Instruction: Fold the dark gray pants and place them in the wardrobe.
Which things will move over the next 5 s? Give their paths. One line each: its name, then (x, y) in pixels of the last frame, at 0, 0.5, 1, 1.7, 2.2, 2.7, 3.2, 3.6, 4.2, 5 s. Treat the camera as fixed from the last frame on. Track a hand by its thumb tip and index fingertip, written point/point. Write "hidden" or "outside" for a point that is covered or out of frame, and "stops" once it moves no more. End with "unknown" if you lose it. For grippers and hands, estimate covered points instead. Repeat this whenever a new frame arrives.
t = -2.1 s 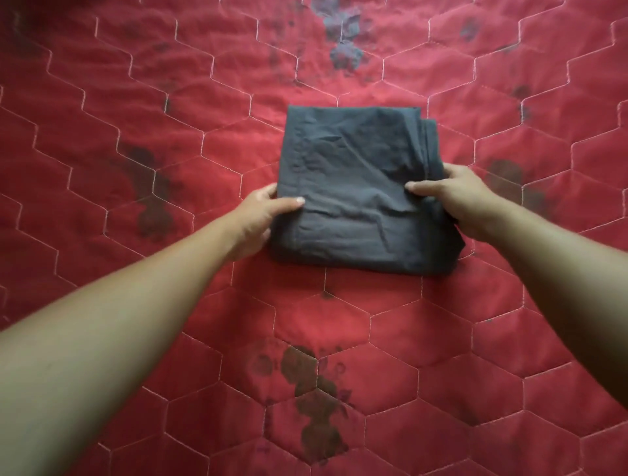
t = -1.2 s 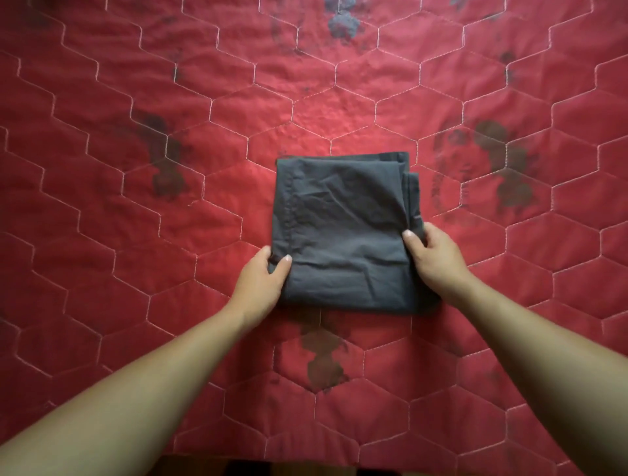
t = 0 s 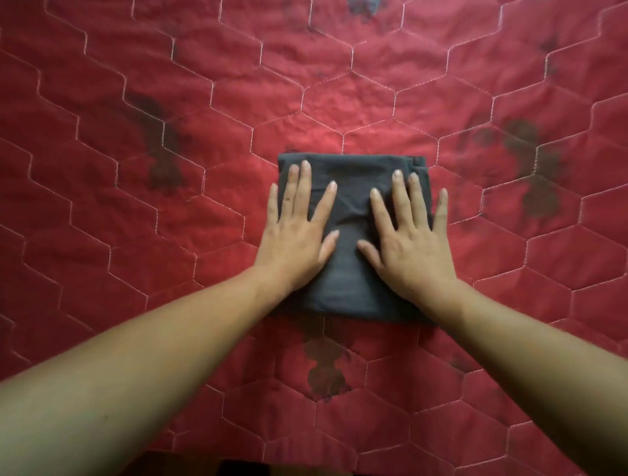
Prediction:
dark gray pants: (351, 236) (351, 236) (352, 302) (356, 156) (351, 227) (350, 231) (350, 231) (350, 231) (351, 236) (128, 445)
left hand: (334, 233)/(328, 184) (322, 239)/(320, 192) (316, 254)/(319, 212) (268, 129)/(272, 96) (273, 318)/(281, 304) (328, 227)/(314, 181) (331, 210)/(323, 158) (321, 265)/(303, 211) (305, 229)/(302, 224) unknown
right hand: (361, 241)/(380, 190) (369, 259)/(379, 218) (367, 255)/(381, 216) (452, 124)/(454, 93) (389, 330)/(391, 310) (351, 224)/(375, 176) (354, 204)/(368, 158) (356, 271)/(371, 226) (392, 227)/(394, 229) unknown

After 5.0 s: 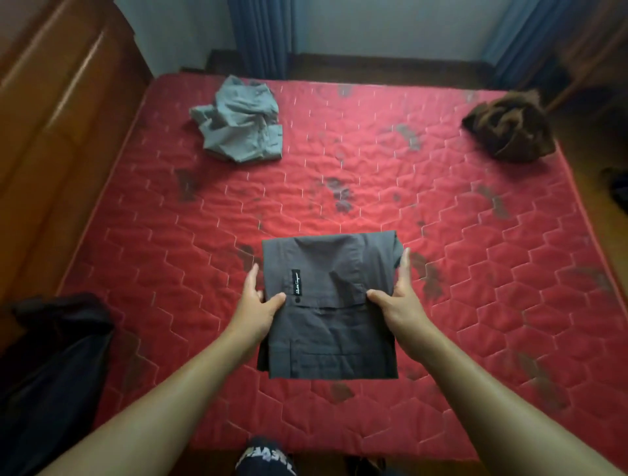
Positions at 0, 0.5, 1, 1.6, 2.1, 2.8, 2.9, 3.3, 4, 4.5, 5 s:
dark gray pants: (331, 306) (281, 301) outside hidden hidden hidden hidden hidden hidden hidden hidden
left hand: (283, 297)/(262, 266) (196, 289)/(202, 246) outside unknown
right hand: (367, 294)/(399, 248) (341, 302)/(326, 244) outside unknown

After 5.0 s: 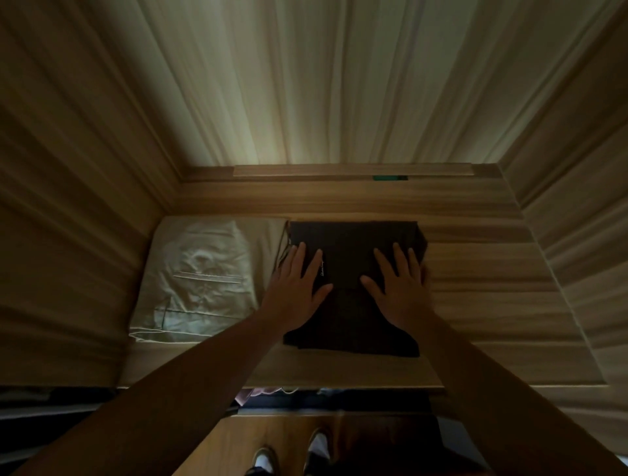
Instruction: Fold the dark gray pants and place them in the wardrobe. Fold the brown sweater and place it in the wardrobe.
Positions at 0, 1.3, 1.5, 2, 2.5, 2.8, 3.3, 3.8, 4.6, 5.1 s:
left hand: (329, 282)/(317, 247) outside outside unknown
right hand: (364, 275)/(379, 248) outside/(116, 450) outside outside unknown

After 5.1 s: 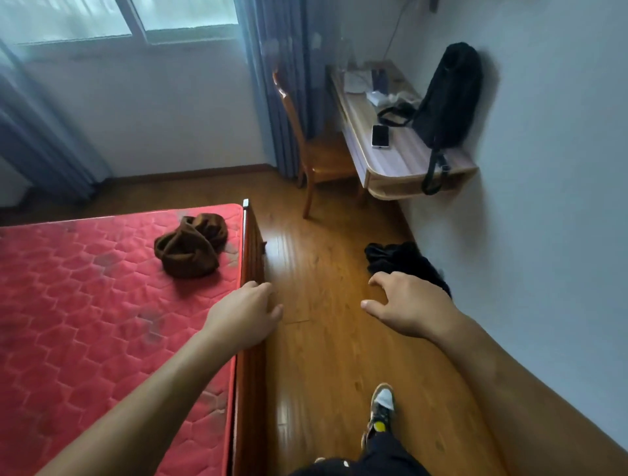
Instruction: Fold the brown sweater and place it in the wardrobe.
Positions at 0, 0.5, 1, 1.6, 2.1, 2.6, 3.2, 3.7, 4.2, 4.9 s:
brown sweater: (190, 245) (190, 245) (190, 245) (190, 245) (190, 245) (182, 234) (133, 200) (82, 202) (71, 208) (35, 215)
left hand: (283, 304)/(273, 293) (271, 203)/(259, 205) (219, 184)/(211, 191) (182, 190)/(178, 198) (195, 218)/(193, 221) (182, 225)/(182, 227) (72, 174)/(69, 167) outside/(2, 131) outside (2, 219)/outside
right hand: (359, 297)/(367, 277) (318, 179)/(317, 173) (244, 156)/(245, 155) (195, 167)/(198, 169) (195, 203)/(190, 209) (187, 212)/(188, 214) (126, 149)/(113, 148) (81, 121)/(53, 121) (86, 195)/(82, 204) outside

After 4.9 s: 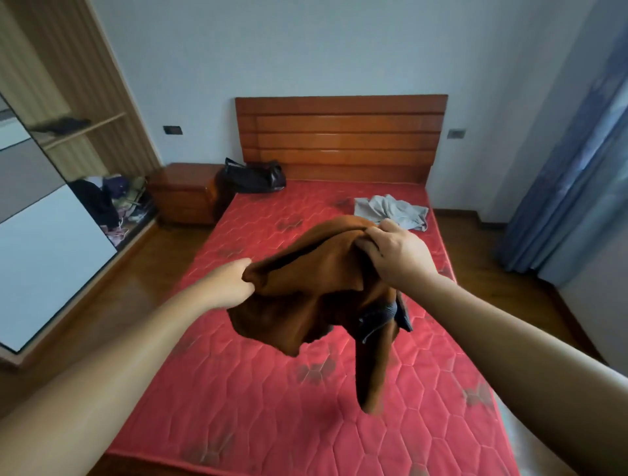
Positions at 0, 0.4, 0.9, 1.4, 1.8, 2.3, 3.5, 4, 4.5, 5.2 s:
brown sweater: (319, 287) (369, 316) (348, 305) (379, 300) (399, 327) (360, 331) (382, 273) (371, 298) (374, 275) (375, 291)
left hand: (252, 284)/(257, 280) (368, 264)/(372, 250) (340, 242)/(343, 241) (336, 255)/(350, 206) (379, 242)/(379, 240) (352, 233)/(357, 227) (321, 183)/(322, 193) (324, 226)/(313, 237) (324, 189)/(321, 191) (335, 280)/(333, 277)
right hand: (357, 240)/(368, 244) (395, 233)/(399, 246) (397, 294)/(388, 294) (385, 218)/(363, 215) (440, 258)/(435, 248) (424, 306)/(424, 305) (489, 214)/(481, 218) (454, 230)/(461, 268) (447, 194)/(448, 199) (436, 284)/(427, 271)

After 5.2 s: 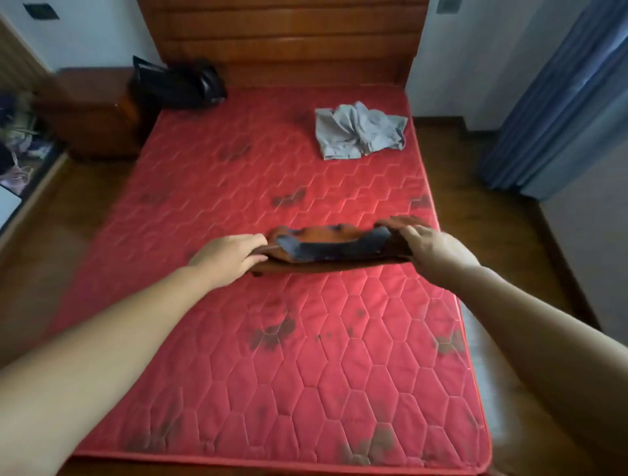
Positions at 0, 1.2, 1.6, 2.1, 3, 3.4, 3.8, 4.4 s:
brown sweater: (332, 249) (326, 326) (326, 326) (326, 326) (326, 326) (328, 326) (323, 327) (323, 327)
left hand: (264, 257)/(260, 252) (289, 302)/(292, 287) (294, 297)/(288, 281) (299, 264)/(294, 251) (285, 316)/(279, 299) (265, 326)/(265, 322) (263, 331)/(258, 314) (234, 335)/(216, 336)
right hand: (411, 252)/(398, 231) (360, 307)/(358, 286) (357, 294)/(363, 277) (349, 265)/(357, 251) (359, 318)/(366, 300) (357, 348)/(361, 326) (350, 348)/(357, 325) (312, 350)/(311, 329)

